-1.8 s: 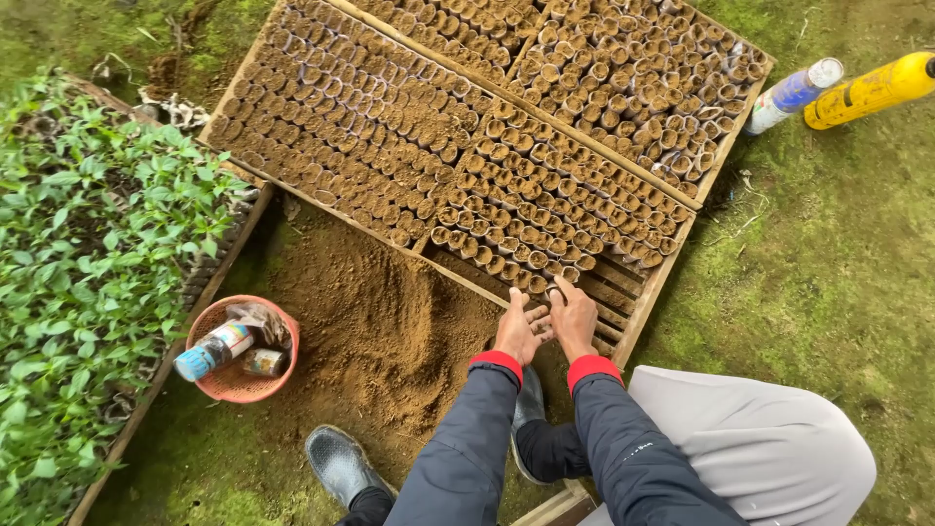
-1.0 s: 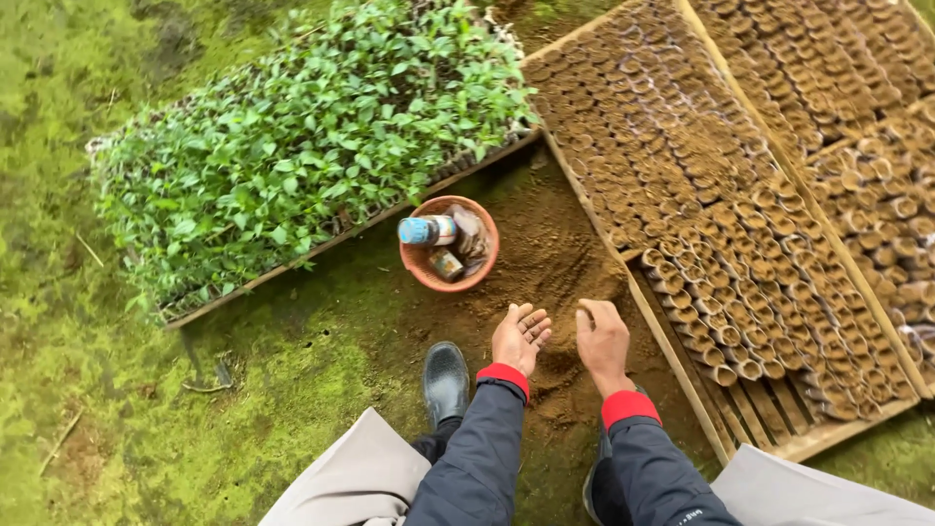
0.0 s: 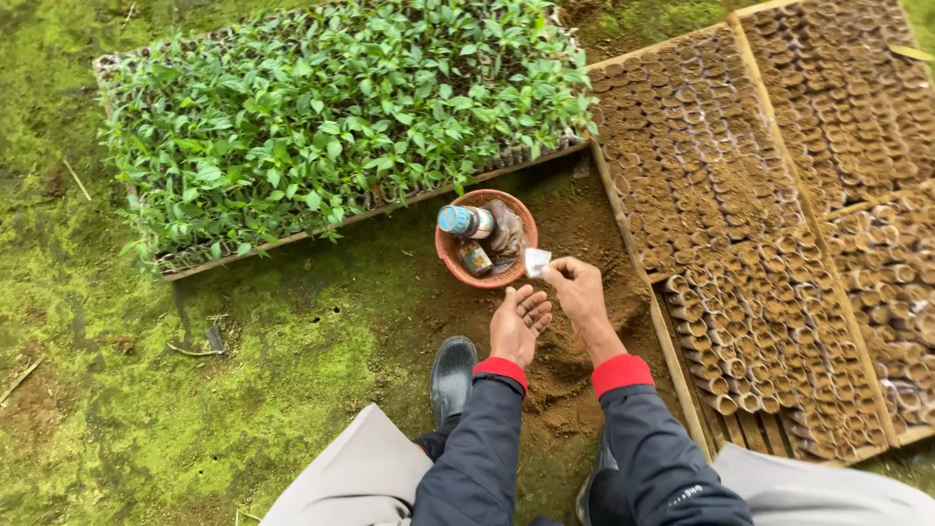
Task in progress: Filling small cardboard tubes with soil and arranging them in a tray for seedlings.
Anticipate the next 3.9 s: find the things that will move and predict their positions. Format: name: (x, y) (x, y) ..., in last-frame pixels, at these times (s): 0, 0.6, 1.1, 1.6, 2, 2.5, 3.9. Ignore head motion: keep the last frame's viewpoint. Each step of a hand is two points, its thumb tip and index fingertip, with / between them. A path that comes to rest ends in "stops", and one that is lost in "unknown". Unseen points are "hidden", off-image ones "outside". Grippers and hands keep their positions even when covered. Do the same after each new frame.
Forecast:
small translucent seedling tube: (538, 263) (570, 313) (582, 325) (595, 319) (593, 309) (574, 308) (565, 294)
left hand: (506, 288)/(528, 289) (562, 305)/(558, 309) (574, 312)/(571, 315) (570, 314)/(571, 313) (589, 317)/(586, 314) (563, 309)/(563, 311) (560, 300)/(562, 303)
right hand: (543, 273)/(543, 274) (593, 320)/(586, 322) (592, 330)/(592, 325) (605, 323)/(603, 322) (597, 318)/(597, 321) (600, 307)/(598, 310) (580, 302)/(578, 290)

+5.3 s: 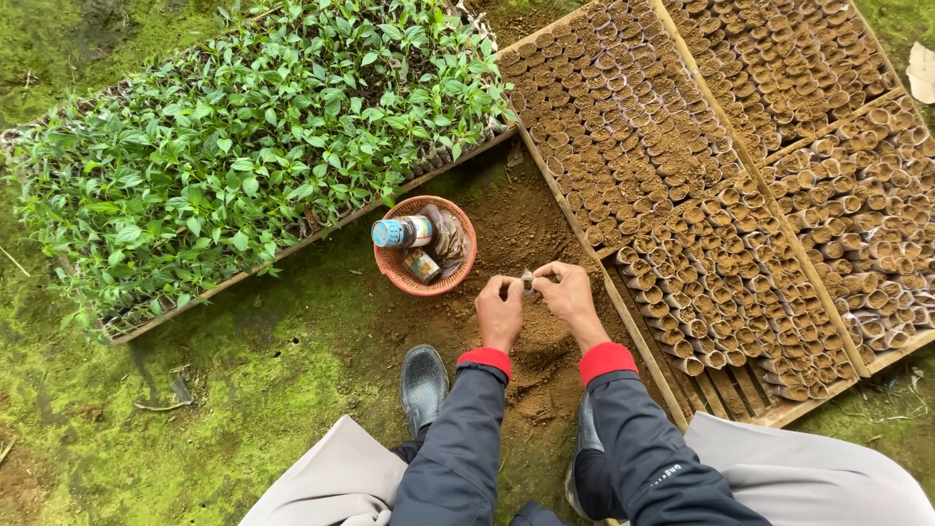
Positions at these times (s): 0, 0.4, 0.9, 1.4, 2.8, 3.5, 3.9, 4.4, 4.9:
right hand: (535, 284)/(534, 277) (539, 287)/(538, 280) (530, 286)/(540, 288) (534, 289)/(539, 287) (541, 297)/(544, 291) (554, 283)/(546, 275) (555, 286)/(543, 273) (536, 301)/(534, 294) (531, 301)/(531, 296)

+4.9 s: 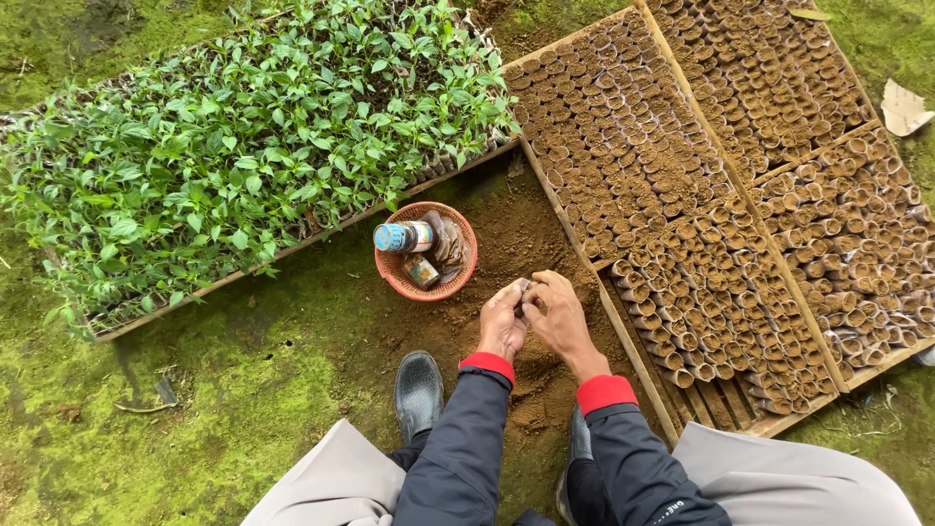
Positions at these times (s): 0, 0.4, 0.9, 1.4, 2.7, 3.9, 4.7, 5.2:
left hand: (515, 285)/(518, 278) (515, 284)/(517, 277) (516, 283)/(519, 275) (494, 293)/(501, 284) (506, 279)/(510, 268) (513, 279)/(520, 272) (509, 281)/(515, 272) (496, 278)/(508, 271)
right hand: (525, 307)/(526, 303) (529, 299)/(529, 296) (543, 289)/(541, 274) (538, 301)/(555, 277) (534, 285)/(527, 274) (544, 276)/(537, 270) (523, 299)/(524, 298) (526, 324)/(535, 296)

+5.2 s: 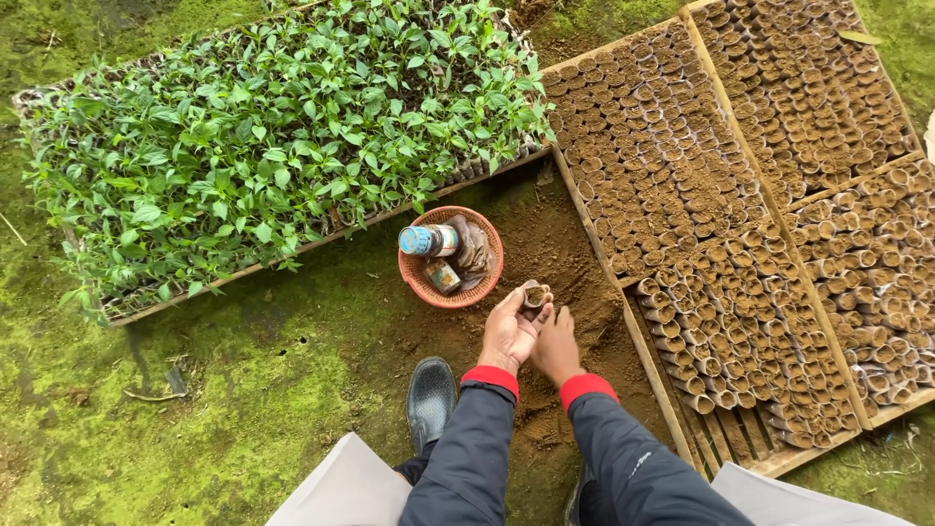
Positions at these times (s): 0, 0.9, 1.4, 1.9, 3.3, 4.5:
small translucent seedling tube: (535, 297) (542, 296) (545, 295) (535, 299) (542, 298) (635, 367)
left hand: (517, 288)/(530, 281) (529, 289)/(537, 280) (528, 289)/(538, 281) (518, 291)/(530, 285) (527, 286)/(535, 282) (621, 355)/(612, 350)
right hand: (541, 335)/(551, 308) (560, 296)/(557, 285) (566, 297)/(568, 285) (562, 285)/(569, 277) (546, 293)/(553, 283) (644, 364)/(643, 356)

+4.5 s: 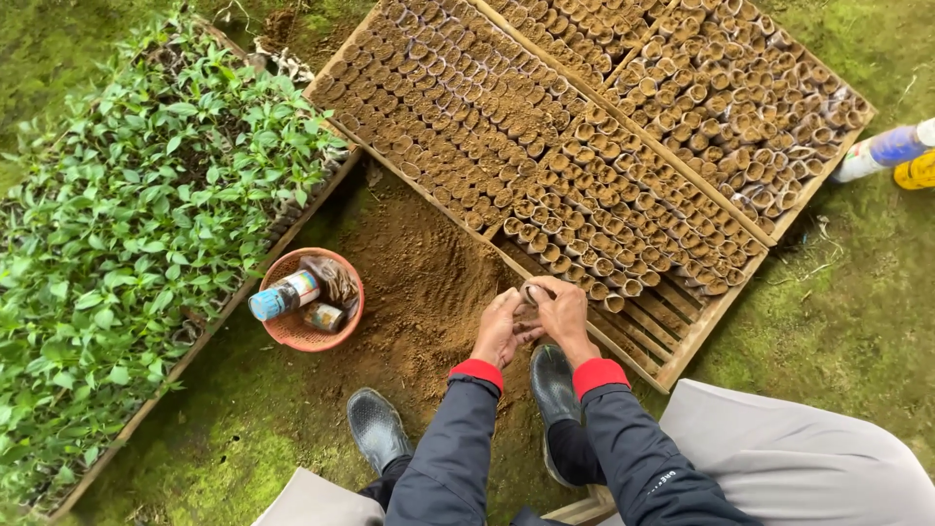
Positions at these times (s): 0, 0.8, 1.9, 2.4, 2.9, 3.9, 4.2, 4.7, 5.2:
small translucent seedling tube: (530, 295) (507, 253) (499, 255) (504, 248) (508, 247) (502, 236) stops
left hand: (518, 290)/(516, 287) (496, 267)/(494, 265) (488, 255)/(489, 252) (484, 254)/(485, 249) (488, 260)/(484, 258) (424, 332)/(426, 324) (421, 335)/(424, 329) (427, 340)/(428, 335) (410, 337)/(421, 335)
right hand: (529, 290)/(526, 283) (509, 244)/(503, 244) (506, 248)/(500, 249) (503, 241)/(506, 240) (508, 241)/(516, 245) (486, 300)/(495, 296) (482, 317)/(480, 323) (507, 241)/(503, 234) (454, 300)/(457, 299)

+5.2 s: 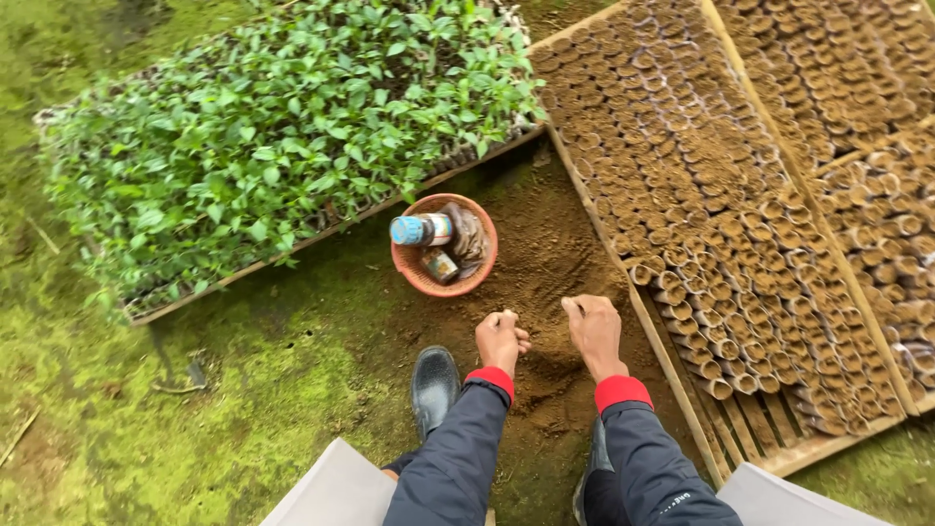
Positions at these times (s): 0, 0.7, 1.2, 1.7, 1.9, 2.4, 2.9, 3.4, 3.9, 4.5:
small translucent seedling tube: hidden hidden (470, 236) (461, 235) (459, 231) (485, 254) (548, 289) (566, 300) stops
left hand: (509, 316)/(518, 318) (475, 307)/(484, 308) (459, 290)/(467, 295) (453, 243)/(461, 247) (456, 238)/(456, 236) (491, 268)/(492, 270) (525, 297)/(524, 298) (565, 309)/(566, 311) (546, 312)/(546, 315) (558, 323)/(549, 306)
right hand: (567, 303)/(568, 303) (467, 240)/(476, 247) (486, 243)/(481, 245) (479, 241)/(477, 244) (477, 237)/(476, 239) (491, 259)/(490, 260) (554, 289)/(552, 294) (578, 301)/(571, 312) (572, 304)/(575, 308) (570, 312)/(568, 310)

